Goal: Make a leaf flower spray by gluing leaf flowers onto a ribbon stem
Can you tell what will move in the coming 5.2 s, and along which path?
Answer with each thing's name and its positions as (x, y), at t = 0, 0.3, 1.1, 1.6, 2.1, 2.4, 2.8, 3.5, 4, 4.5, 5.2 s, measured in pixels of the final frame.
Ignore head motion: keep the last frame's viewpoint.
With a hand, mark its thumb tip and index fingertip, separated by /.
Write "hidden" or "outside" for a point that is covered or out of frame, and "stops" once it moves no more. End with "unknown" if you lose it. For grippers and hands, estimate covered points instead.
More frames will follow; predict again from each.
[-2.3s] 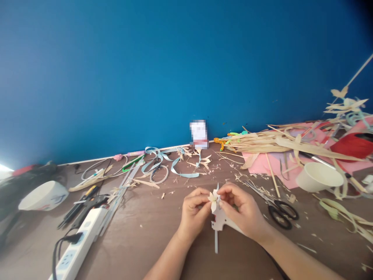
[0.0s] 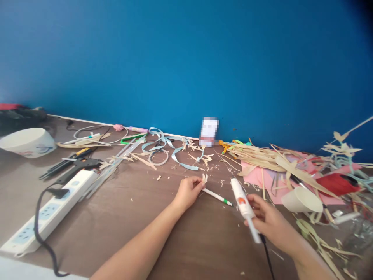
small pale leaf flower: (205, 180) (204, 176) (206, 178) (206, 179) (206, 179) (206, 178) (207, 180) (196, 170) (200, 175) (208, 183) (210, 183)
white hot glue gun: (244, 205) (255, 203) (233, 209) (227, 217) (226, 221) (234, 222) (228, 220) (229, 209) (209, 205) (208, 208) (208, 208)
left hand: (204, 183)/(206, 187) (206, 180)/(207, 183) (210, 184)/(210, 188) (211, 185)/(210, 190) (209, 185)/(208, 188) (208, 185)/(207, 188) (210, 187)/(209, 190) (199, 174)/(199, 178) (203, 178)/(203, 184) (208, 186)/(210, 187) (209, 188)/(213, 190)
right hand: (244, 215)/(240, 205) (251, 206)/(241, 207) (224, 215)/(228, 211) (226, 217)/(228, 210) (233, 219)/(227, 213) (232, 221)/(232, 216) (229, 219)/(229, 213) (237, 220)/(235, 210) (219, 212)/(214, 202) (211, 187)/(211, 191) (214, 187)/(213, 189)

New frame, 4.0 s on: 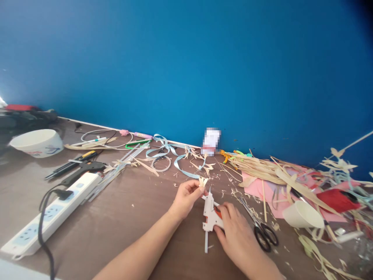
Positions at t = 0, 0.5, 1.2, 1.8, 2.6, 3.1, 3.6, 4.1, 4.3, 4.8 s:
small pale leaf flower: (203, 183) (210, 192) (213, 192) (212, 193) (211, 191) (211, 196) (211, 195) (212, 197) stops
left hand: (206, 187)/(205, 192) (211, 195)/(213, 195) (211, 196)/(216, 199) (209, 195)/(213, 197) (209, 194)/(212, 195) (209, 196)/(214, 196) (209, 196)/(214, 193) (209, 200)/(216, 198) (209, 201)/(216, 201) (211, 200)/(215, 201)
right hand: (221, 223)/(216, 212) (214, 196)/(214, 200) (216, 197)/(215, 198) (216, 198)/(211, 198) (215, 200)/(210, 195) (217, 204)/(213, 198) (216, 204)/(211, 196) (221, 195)/(217, 193) (215, 192)/(213, 193) (215, 194)/(214, 198)

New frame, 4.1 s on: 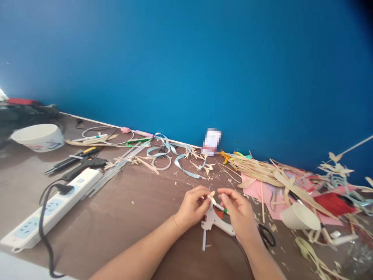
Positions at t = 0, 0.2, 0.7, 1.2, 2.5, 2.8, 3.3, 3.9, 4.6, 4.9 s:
small pale leaf flower: (212, 197) (212, 200) (210, 198) (212, 197) (216, 202) (216, 203) (216, 204) stops
left hand: (209, 199)/(216, 198) (209, 200)/(216, 201) (210, 199)/(214, 201) (210, 198)/(214, 201) (213, 204)/(216, 211) (213, 204)/(217, 210) (213, 203)/(219, 208) (215, 205)/(218, 212) (216, 208)/(220, 215) (218, 208)/(221, 215)
right hand: (221, 194)/(217, 192) (215, 192)/(213, 193) (214, 194)/(214, 197) (215, 194)/(216, 199) (217, 197)/(219, 204) (218, 197)/(220, 204) (218, 199)/(219, 204) (217, 201)/(215, 203) (214, 201)/(217, 204) (213, 200)/(216, 202)

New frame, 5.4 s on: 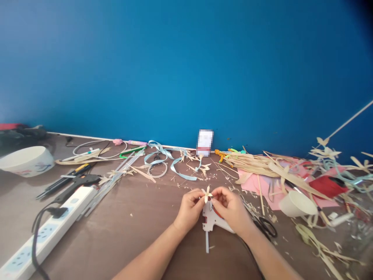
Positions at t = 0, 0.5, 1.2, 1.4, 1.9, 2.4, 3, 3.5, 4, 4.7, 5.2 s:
small pale leaf flower: (207, 194) (211, 196) stops
left hand: (209, 196)/(212, 201) (211, 199)/(217, 200) (213, 200)/(217, 203) (213, 201)/(217, 205) (213, 201)/(214, 208) (213, 202)/(215, 209) (213, 203)/(216, 207) (212, 203)/(215, 205) stops

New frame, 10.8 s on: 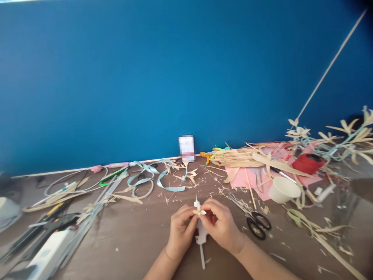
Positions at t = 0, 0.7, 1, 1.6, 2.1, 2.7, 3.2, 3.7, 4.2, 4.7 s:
left hand: (198, 215)/(204, 214) (197, 211)/(200, 213) (196, 212)/(200, 212) (196, 214)/(199, 216) (195, 212)/(197, 218) (193, 210)/(195, 215) (195, 213)/(200, 213) (198, 215)/(203, 217) (199, 215)/(202, 217) (194, 211)/(197, 212)
right hand: (202, 214)/(200, 216) (203, 216)/(200, 203) (203, 215)/(198, 209) (204, 215)/(200, 218) (200, 219)/(197, 224) (204, 215)/(203, 213) (198, 211)/(204, 220) (200, 212)/(206, 219) (202, 208)/(207, 217) (199, 209)/(199, 213)

